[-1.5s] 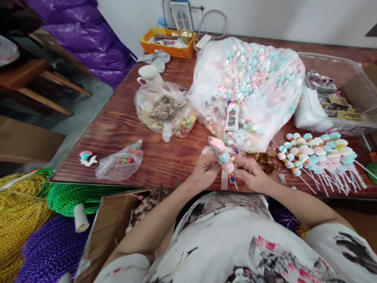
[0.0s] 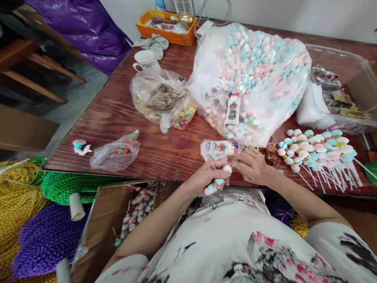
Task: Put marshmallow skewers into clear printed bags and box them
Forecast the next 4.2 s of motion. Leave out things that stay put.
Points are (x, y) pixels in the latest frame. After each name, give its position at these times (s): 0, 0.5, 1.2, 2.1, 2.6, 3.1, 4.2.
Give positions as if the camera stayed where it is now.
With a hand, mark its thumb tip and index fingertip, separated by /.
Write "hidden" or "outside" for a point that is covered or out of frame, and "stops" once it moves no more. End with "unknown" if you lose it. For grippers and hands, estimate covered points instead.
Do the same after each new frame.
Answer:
bagged marshmallow skewer with gold tie: (220, 181) (225, 167) hidden hidden hidden hidden hidden
marshmallow skewer with pink and green bands: hidden hidden hidden hidden (309, 141) (256, 147) (234, 154)
clear printed bag: hidden hidden hidden (226, 142) (224, 146) (222, 145) (219, 153)
left hand: (231, 176)/(234, 173) (223, 175)/(228, 163) unknown
right hand: (239, 166)/(233, 169) (228, 162)/(230, 166) (275, 171)/(274, 169) (322, 161)/(312, 151) (317, 152)/(313, 145) (292, 150)/(291, 150) (263, 149)/(259, 151)

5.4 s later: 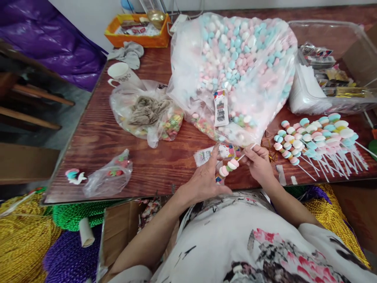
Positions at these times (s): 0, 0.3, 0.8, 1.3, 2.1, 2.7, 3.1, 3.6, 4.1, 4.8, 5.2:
marshmallow skewer with pink and green bands: (226, 170) (224, 172) (226, 183) (223, 176) (220, 180) (222, 181) (232, 189) (231, 186) (231, 188) (228, 157) (231, 159)
clear printed bag: (217, 178) (215, 181) (218, 188) (216, 181) (216, 186) (219, 184) (223, 197) (223, 191) (227, 192) (214, 151) (216, 158)
left hand: (231, 192)/(221, 148) (226, 190)/(221, 187) (235, 200)/(225, 194) (232, 187)/(224, 182) (231, 198)/(227, 182) (230, 190)/(229, 162) (230, 206)/(228, 173) (230, 190)/(227, 189) (236, 197)/(235, 179) (228, 174)/(223, 149) (218, 166)/(221, 154)
right hand: (244, 150)/(244, 157) (247, 154)/(246, 158) (246, 165)/(246, 171) (242, 162)/(245, 168) (234, 161)/(240, 169) (236, 170)/(239, 175) (248, 173)/(251, 178) (252, 174)/(253, 180) (248, 174)/(246, 179) (251, 159)/(247, 160) (258, 152)/(256, 154)

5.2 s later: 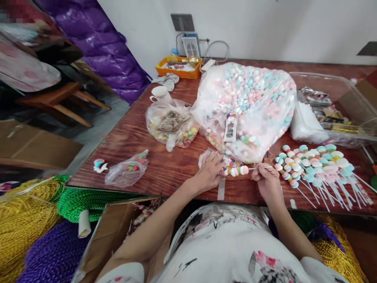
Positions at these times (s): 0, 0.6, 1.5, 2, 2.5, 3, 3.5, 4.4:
marshmallow skewer with pink and green bands: (234, 171) (235, 190) (227, 194) (220, 180) (215, 175) (216, 173) (213, 175) (210, 181)
clear printed bag: (221, 168) (225, 193) (223, 195) (220, 180) (215, 175) (216, 173) (213, 175) (210, 181)
left hand: (222, 176)/(226, 166) (231, 202)/(233, 191) (230, 200)/(227, 196) (227, 186)/(225, 184) (222, 182)/(220, 180) (221, 181)/(219, 178) (213, 178)/(214, 177) (216, 181)/(212, 183)
right hand: (259, 166)/(257, 168) (264, 178)/(262, 181) (243, 182)/(244, 189) (224, 178)/(222, 183) (228, 162)/(227, 167) (228, 165)/(225, 164) (225, 167)/(224, 170) (218, 174)/(216, 176)

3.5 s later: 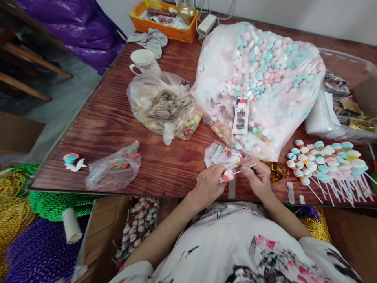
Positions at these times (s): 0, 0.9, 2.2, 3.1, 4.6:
marshmallow skewer with pink and green bands: (227, 176) (225, 183) (232, 171) (232, 188) hidden
clear printed bag: (227, 176) (225, 183) (232, 171) (232, 188) hidden
left hand: (225, 177)/(225, 176) (228, 181)/(224, 184) (228, 166)/(227, 167) (237, 173)/(237, 176) (236, 193)/(233, 196)
right hand: (244, 168)/(243, 173) (235, 177)/(234, 180) (231, 175)/(231, 174) (245, 168)/(243, 163) (239, 190)/(237, 191)

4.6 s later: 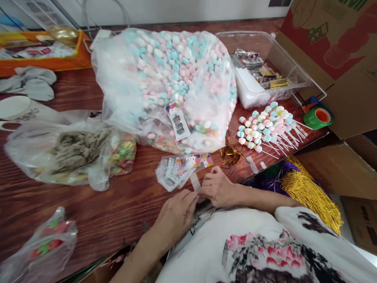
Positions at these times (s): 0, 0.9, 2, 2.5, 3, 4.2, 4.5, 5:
marshmallow skewer with pink and green bands: hidden (185, 203) (185, 197) (189, 187) (187, 201) (181, 211) (178, 208) (165, 196)
clear printed bag: hidden (185, 205) (185, 197) (189, 187) (187, 201) (181, 211) (178, 208) (165, 196)
gold twist tie: hidden hidden (184, 187) (189, 184) (192, 195) (190, 209) (186, 207) (176, 198)
left hand: (197, 200)/(199, 203) (187, 190)/(187, 188) (187, 190)/(191, 193) (190, 191)/(198, 192) (192, 201)/(194, 211) (186, 218)/(185, 220) (174, 213)/(180, 215) (170, 202)/(174, 196)
right hand: (203, 194)/(203, 195) (237, 133)/(232, 133) (194, 187)/(186, 190) (192, 190)/(197, 188) (203, 191)/(196, 196) (196, 207)/(197, 205) (191, 204)/(193, 205) (182, 184)/(181, 188)

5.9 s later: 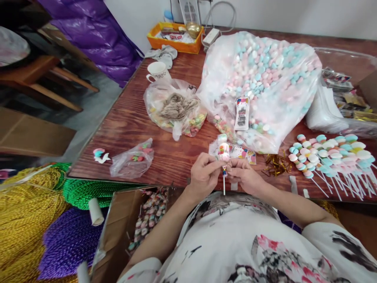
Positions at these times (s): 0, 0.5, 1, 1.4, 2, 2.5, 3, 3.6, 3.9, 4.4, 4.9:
marshmallow skewer with pink and green bands: (223, 153) (223, 158) (222, 166) (221, 171) (172, 196) hidden hidden hidden hidden hidden hidden
clear printed bag: (223, 151) (223, 158) (222, 166) (221, 171) (174, 195) hidden hidden hidden hidden hidden hidden
gold twist tie: (224, 168) (222, 163) (202, 174) (185, 184) (159, 197) hidden hidden hidden hidden hidden hidden
marshmallow skewer with blue tip: hidden hidden hidden hidden hidden hidden hidden (348, 159) (311, 173) (267, 177) (267, 176)
clear printed bag: hidden hidden hidden hidden hidden (237, 146) (234, 147) (236, 148) (230, 149) stops
left hand: (221, 167)/(224, 160) (219, 173)/(225, 167) (217, 170)/(223, 159) (218, 177)/(225, 171) (166, 199)/(168, 201) (222, 162)/(225, 155) (233, 154)/(232, 154) (234, 151)/(232, 155) (230, 155)/(232, 158) (231, 158)/(232, 158) (227, 159)/(228, 161)
right hand: (226, 172)/(231, 174) (225, 166)/(230, 171) (224, 166)/(227, 171) (222, 173)/(227, 173) (234, 173)/(232, 171) (258, 172)/(255, 176) (353, 168)/(340, 159) (359, 151)/(359, 149) (364, 174)/(364, 173) (276, 182)/(270, 180) (277, 180)/(272, 177)

